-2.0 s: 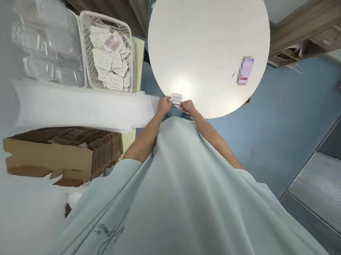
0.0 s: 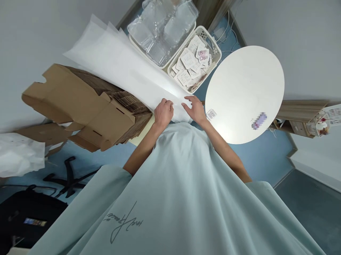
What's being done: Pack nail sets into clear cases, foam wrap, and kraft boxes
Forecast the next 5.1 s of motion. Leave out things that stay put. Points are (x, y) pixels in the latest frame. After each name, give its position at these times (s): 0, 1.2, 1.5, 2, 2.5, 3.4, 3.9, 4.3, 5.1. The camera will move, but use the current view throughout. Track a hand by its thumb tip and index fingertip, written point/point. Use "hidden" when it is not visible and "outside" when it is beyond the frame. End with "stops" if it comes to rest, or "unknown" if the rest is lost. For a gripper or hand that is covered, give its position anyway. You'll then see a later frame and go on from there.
small clear case with nail set: (212, 114) (212, 114) (212, 114) hidden hidden (209, 114) (220, 122) (219, 122) hidden
white foam wrap sheet: (133, 72) (235, 103) (240, 105) (229, 108) (222, 110) (224, 113) (224, 114) (227, 115) (220, 108)
left hand: (171, 106)/(174, 105) (242, 118)/(238, 117) (242, 121)/(241, 121) (226, 114)/(227, 115) (214, 110)/(214, 110) (206, 118)/(210, 110) (217, 126)/(221, 119) (217, 126)/(220, 119) (217, 117)/(216, 121)
right hand: (179, 102)/(182, 99) (252, 124)/(244, 125) (254, 124)/(242, 127) (237, 123)/(237, 119) (230, 121)/(230, 124) (229, 128)/(229, 129) (229, 131)/(228, 132) (231, 129)/(230, 131) (215, 123)/(214, 125)

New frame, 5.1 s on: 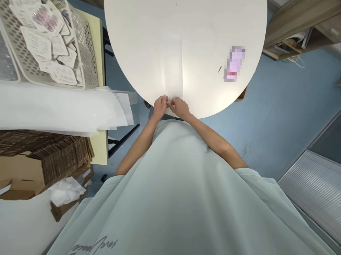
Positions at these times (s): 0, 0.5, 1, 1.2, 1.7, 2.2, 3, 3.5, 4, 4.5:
white foam wrap sheet: (173, 78) (173, 79) (174, 79) (173, 77) (174, 78) (173, 81) (171, 77) (170, 74) (170, 74) (172, 91)
left hand: (165, 95)/(170, 99) (167, 99)/(168, 100) (167, 99)/(168, 100) (168, 99)/(168, 99) (178, 102)/(180, 93) (176, 108)/(179, 99) (174, 99)/(173, 97) (173, 88)/(168, 92) (174, 87)/(175, 83) (179, 110)/(175, 101)
right hand: (169, 104)/(170, 107) (175, 102)/(176, 103) (179, 99)/(180, 101) (178, 100)/(180, 101) (179, 99)/(180, 101) (179, 101)/(183, 107) (178, 97)/(177, 95) (179, 93)/(180, 92) (173, 95)/(171, 88) (177, 112)/(174, 104)

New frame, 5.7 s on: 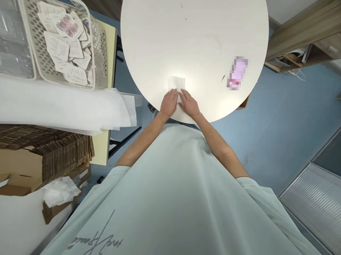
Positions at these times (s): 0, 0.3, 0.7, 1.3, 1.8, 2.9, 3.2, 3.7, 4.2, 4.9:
white foam wrap sheet: (177, 89) (176, 102) (176, 101) (175, 98) (177, 96) (149, 84) stops
left hand: (179, 98)/(181, 92) (178, 116)/(179, 104) (175, 106)/(173, 103) (170, 101)/(164, 100) (176, 102)/(171, 98) (145, 88)/(142, 82) (146, 100)/(145, 95) (127, 122)/(125, 116) (55, 152)/(55, 143) (30, 168)/(45, 163)
right hand: (180, 101)/(177, 93) (181, 114)/(179, 105) (181, 104)/(181, 101) (179, 96)/(176, 94) (181, 102)/(183, 99) (157, 95)/(157, 91) (163, 103)/(162, 102) (147, 116)/(147, 114) (108, 134)/(119, 125) (43, 173)/(47, 165)

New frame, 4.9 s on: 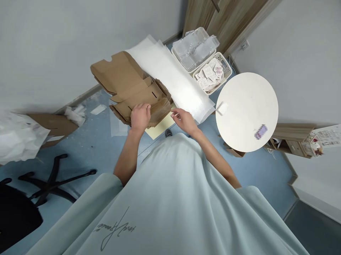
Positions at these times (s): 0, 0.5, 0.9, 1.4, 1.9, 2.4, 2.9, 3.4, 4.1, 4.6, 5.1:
brown kraft mailer box: (128, 86) (127, 87) (128, 74) (207, 70) (250, 108) (241, 121) (231, 121) (234, 120) (231, 124) stops
left hand: (150, 106)/(153, 110) (152, 110)/(155, 111) (141, 97)/(146, 93) (197, 107)/(207, 103) (232, 123)/(241, 127) (228, 130)/(233, 132) (220, 127)/(223, 124) (221, 126)/(224, 123) unknown
right hand: (170, 115)/(168, 112) (165, 116)/(162, 114) (163, 116)/(161, 115) (246, 104)/(243, 98) (263, 127)/(260, 126) (248, 134)/(246, 134) (244, 135)/(244, 133) (237, 123)/(243, 118) (224, 136)/(235, 126) (229, 134)/(235, 125) (228, 134)/(234, 126)

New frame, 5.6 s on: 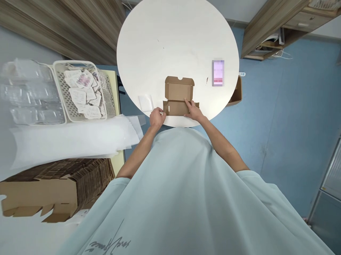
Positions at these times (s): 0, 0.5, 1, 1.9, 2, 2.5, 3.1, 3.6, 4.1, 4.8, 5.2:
white foam wrap sheet: (145, 103) (145, 103) (145, 103) (145, 103) (145, 103) (145, 103) (145, 103) (146, 103) (156, 107) (178, 111) (180, 109)
left hand: (163, 113)/(164, 112) (169, 112)/(168, 110) (167, 113)/(166, 111) (167, 113)/(167, 111) (167, 113)/(167, 110) (168, 113)/(168, 111) (166, 110)/(166, 112) (149, 106)/(142, 106) (156, 113)/(151, 109) (176, 110)/(167, 105) (175, 110)/(174, 106)
right hand: (185, 115)/(184, 98) (185, 117)/(184, 98) (183, 117)/(183, 98) (187, 110)/(189, 112) (186, 108)/(188, 112) (188, 110)/(189, 113) (187, 108)/(191, 114) (194, 111)/(196, 117) (185, 112)/(185, 113) (183, 108)/(183, 111) (184, 108)/(182, 110)

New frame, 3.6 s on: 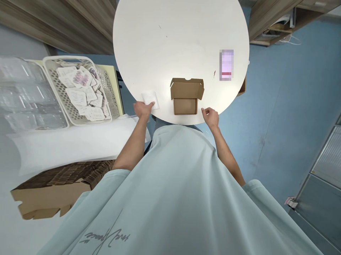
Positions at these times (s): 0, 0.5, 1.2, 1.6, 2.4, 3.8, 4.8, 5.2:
white foam wrap sheet: (150, 100) (162, 105) (185, 109) (186, 106) (186, 106) hidden hidden hidden
left hand: (154, 103)/(146, 104) (162, 111)/(156, 107) (183, 107)/(174, 102) (181, 107)/(180, 102) (179, 108)/(180, 104) (177, 102)/(178, 97) (178, 108)/(178, 106) (177, 109)/(177, 108)
right hand: (202, 108)/(203, 114) (193, 109)/(192, 111) (190, 106)/(190, 108) (190, 105)/(188, 106) (191, 105)/(191, 108) (201, 100)/(198, 95) (200, 107)/(198, 107) (196, 107)/(200, 107)

